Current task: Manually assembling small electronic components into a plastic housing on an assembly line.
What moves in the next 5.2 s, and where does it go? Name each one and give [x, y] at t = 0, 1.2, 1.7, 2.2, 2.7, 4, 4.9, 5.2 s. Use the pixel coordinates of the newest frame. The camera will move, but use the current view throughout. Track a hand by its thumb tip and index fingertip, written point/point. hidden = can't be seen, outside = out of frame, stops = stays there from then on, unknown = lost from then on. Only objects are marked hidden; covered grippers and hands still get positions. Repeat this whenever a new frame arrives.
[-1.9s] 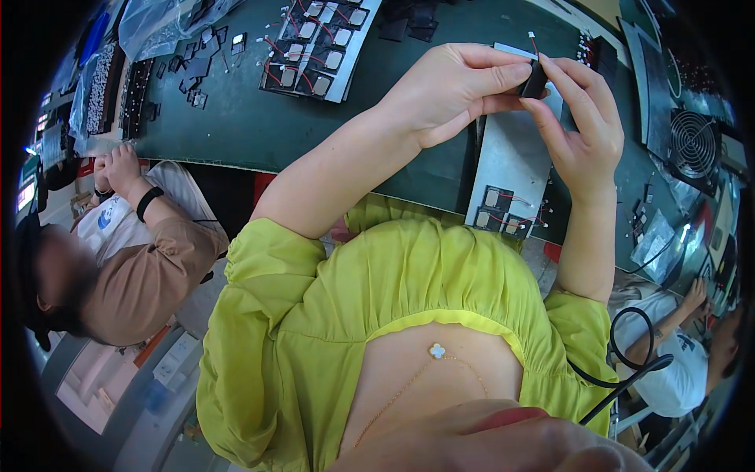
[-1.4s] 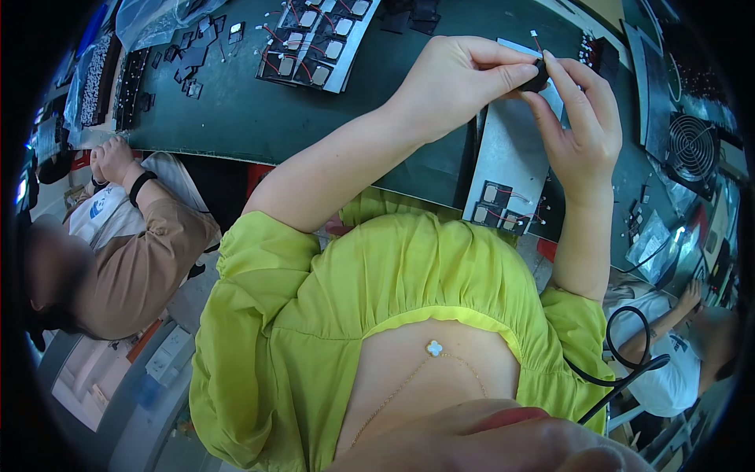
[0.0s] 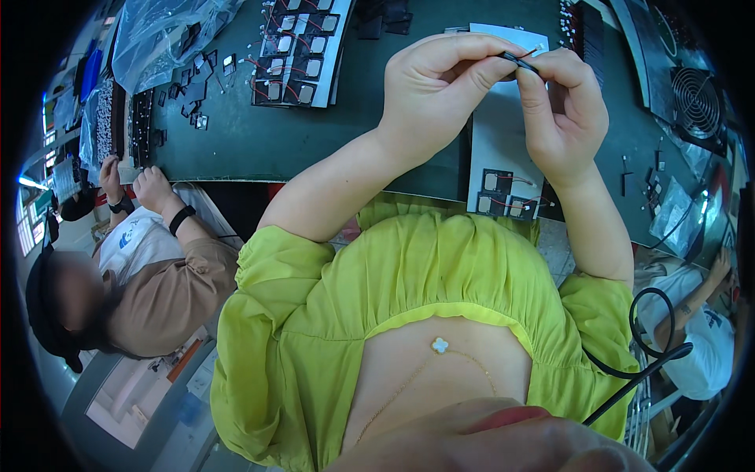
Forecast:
black speaker module with wire: [517, 61] [502, 63] [498, 40] [584, 103] [582, 89] hidden hidden hidden
left hand: [503, 66]/[511, 52] [490, 61]/[495, 53] [492, 36]/[501, 22] [472, 26]/[492, 23] outside/[475, 7] [482, 9]/[489, 12] [452, 0]/[467, 6] [465, 5]/[478, 10]
right hand: [516, 75]/[522, 56] [515, 65]/[515, 57] [506, 55]/[512, 47] [586, 113]/[592, 109] [596, 83]/[610, 60] outside [595, 2]/outside outside

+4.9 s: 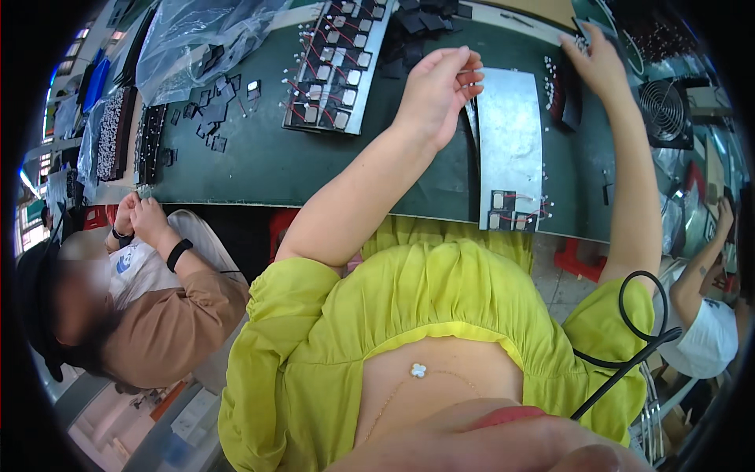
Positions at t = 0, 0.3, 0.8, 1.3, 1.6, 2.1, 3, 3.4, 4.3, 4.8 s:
short stack of black wired modules: [582, 44] [579, 43] outside outside outside outside outside outside hidden hidden
long stack of black wired modules: [565, 87] [565, 87] [565, 87] [565, 87] [565, 87] [575, 95] [429, 51] [434, 27] outside outside
left hand: [465, 52]/[477, 57] [475, 56]/[485, 61] [479, 57]/[491, 63] [481, 57]/[490, 62] [478, 60]/[487, 64] [473, 58]/[483, 64] [433, 30]/[468, 30] [458, 33]/[470, 29] [449, 38]/[459, 38] [466, 44]/[472, 42]
right hand: [579, 45]/[586, 36] [570, 32]/[578, 28] outside outside [576, 92]/[592, 68] [569, 89]/[577, 73] [459, 51]/[453, 18] [479, 42]/[481, 23] outside outside

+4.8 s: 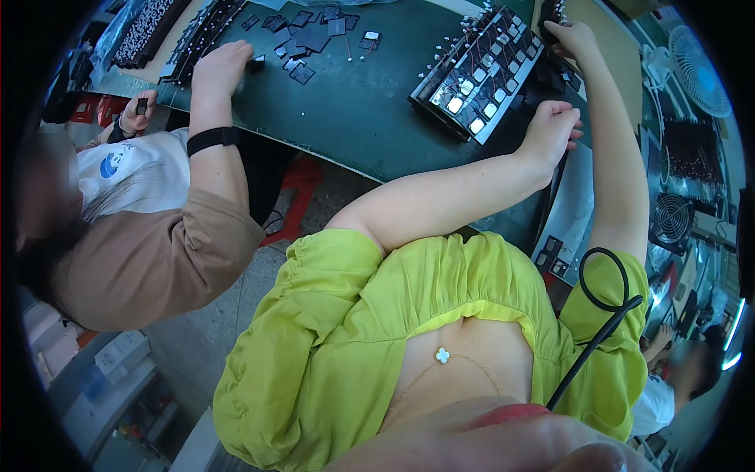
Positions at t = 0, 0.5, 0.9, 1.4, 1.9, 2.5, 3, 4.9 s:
long stack of black wired modules: [552, 22] [552, 1] stops
left hand: [573, 112]/[570, 109] [581, 129]/[581, 121] [573, 126]/[576, 120] [564, 184]/[571, 181] [557, 179]/[561, 174] [559, 177]/[565, 171] [557, 184]/[563, 177] [546, 178]/[550, 176]
right hand: [545, 21]/[554, 35] [563, 6]/[569, 16] outside outside outside outside outside [617, 203]/[626, 177]

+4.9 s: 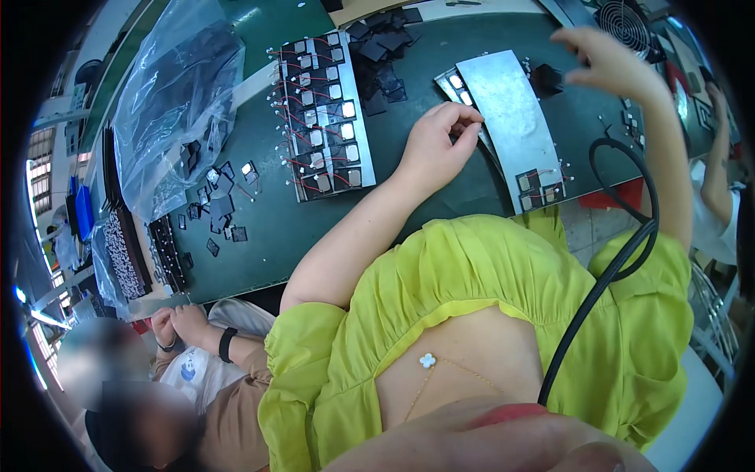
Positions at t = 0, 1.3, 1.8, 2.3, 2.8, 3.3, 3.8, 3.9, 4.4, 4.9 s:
small stack of black wired modules: [545, 80] outside hidden hidden hidden hidden hidden hidden hidden hidden
left hand: [475, 132]/[478, 126] [490, 137]/[489, 132] [489, 136]/[489, 130] [485, 135]/[485, 130] [486, 128]/[489, 121] [494, 129]/[498, 127] [495, 131]/[498, 127] [493, 132]/[497, 128] [478, 128]/[480, 121] [390, 178]/[382, 165]
right hand: [573, 72]/[558, 38] outside outside outside outside [344, 6]/outside outside outside [609, 126]/[590, 104] [588, 141]/[571, 132]

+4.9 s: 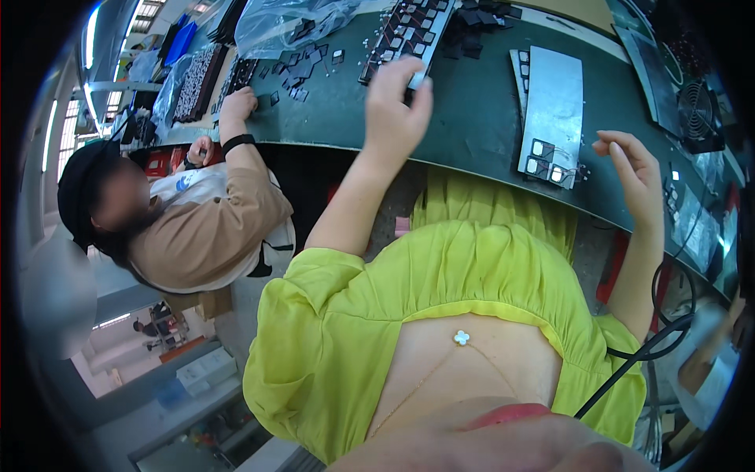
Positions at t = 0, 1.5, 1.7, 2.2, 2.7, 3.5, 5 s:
black speaker module with wire: hidden [528, 102] [523, 82] [537, 73] [544, 70] [539, 66] [537, 64]
left hand: [431, 85]/[429, 70] [527, 91]/[528, 88] [525, 69]/[526, 69] [536, 60]/[536, 56] [538, 59]/[539, 56] [533, 56]/[537, 52] [539, 54]/[543, 51]
right hand: [613, 147]/[601, 135] [608, 143]/[613, 125] [639, 172]/[675, 163] [651, 155]/[674, 146] [720, 217]/[726, 230] unknown

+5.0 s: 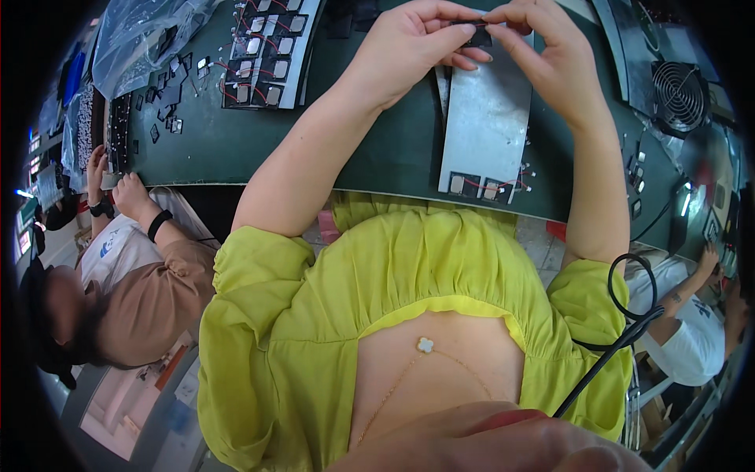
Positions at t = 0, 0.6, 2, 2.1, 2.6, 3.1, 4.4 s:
black speaker module with wire: [475, 34] [481, 32] [483, 38] [484, 38] [504, 45] [505, 21] [478, 12]
black square pad: hidden hidden hidden hidden hidden outside [522, 11]
left hand: [481, 24]/[485, 14] [474, 21]/[479, 15] [479, 37]/[480, 30] [485, 38]/[485, 29] [500, 47]/[505, 35] [501, 19]/[509, 7] [477, 1]/outside
right hand: [503, 41]/[494, 28] [508, 42]/[508, 39] [501, 37]/[507, 40] [504, 36]/[510, 40] outside outside [521, 24]/[519, 6]

